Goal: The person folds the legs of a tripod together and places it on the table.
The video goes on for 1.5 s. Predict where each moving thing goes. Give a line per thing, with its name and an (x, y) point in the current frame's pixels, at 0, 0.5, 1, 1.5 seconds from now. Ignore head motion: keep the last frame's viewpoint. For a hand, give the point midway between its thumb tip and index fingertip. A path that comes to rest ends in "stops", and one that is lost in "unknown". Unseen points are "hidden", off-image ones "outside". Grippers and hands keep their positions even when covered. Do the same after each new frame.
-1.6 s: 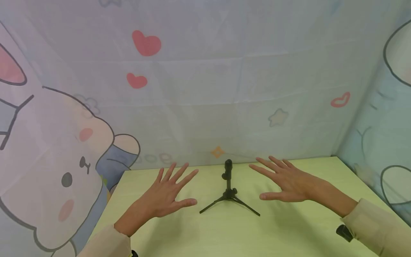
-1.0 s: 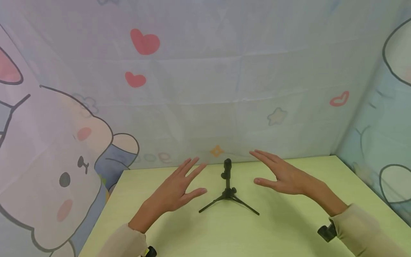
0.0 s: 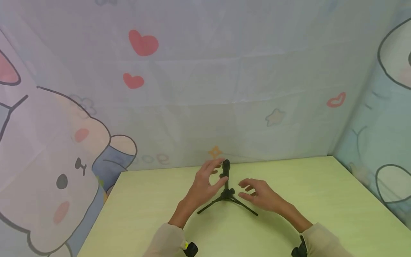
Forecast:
right hand: (235, 186) (232, 195) stops

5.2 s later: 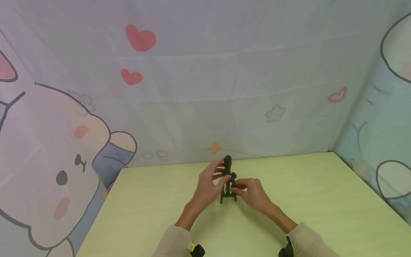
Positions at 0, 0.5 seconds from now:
left hand: (226, 164) (219, 184)

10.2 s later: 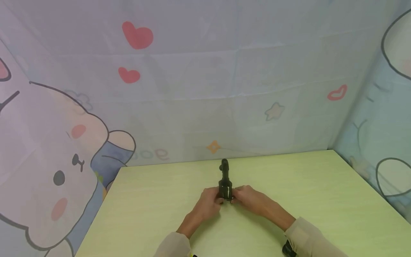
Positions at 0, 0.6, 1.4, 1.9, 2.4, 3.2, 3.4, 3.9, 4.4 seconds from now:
black mini tripod: (225, 181) (226, 183) (227, 183) (227, 183) (225, 184) (219, 182) (219, 181) (217, 186) (217, 190)
left hand: (222, 193) (223, 194) (218, 182) (229, 161) (224, 167) (204, 173) (202, 175) (198, 184) (199, 190)
right hand: (228, 196) (228, 197) (226, 195) (225, 193) (225, 192) (233, 183) (235, 180) (234, 180) (233, 185)

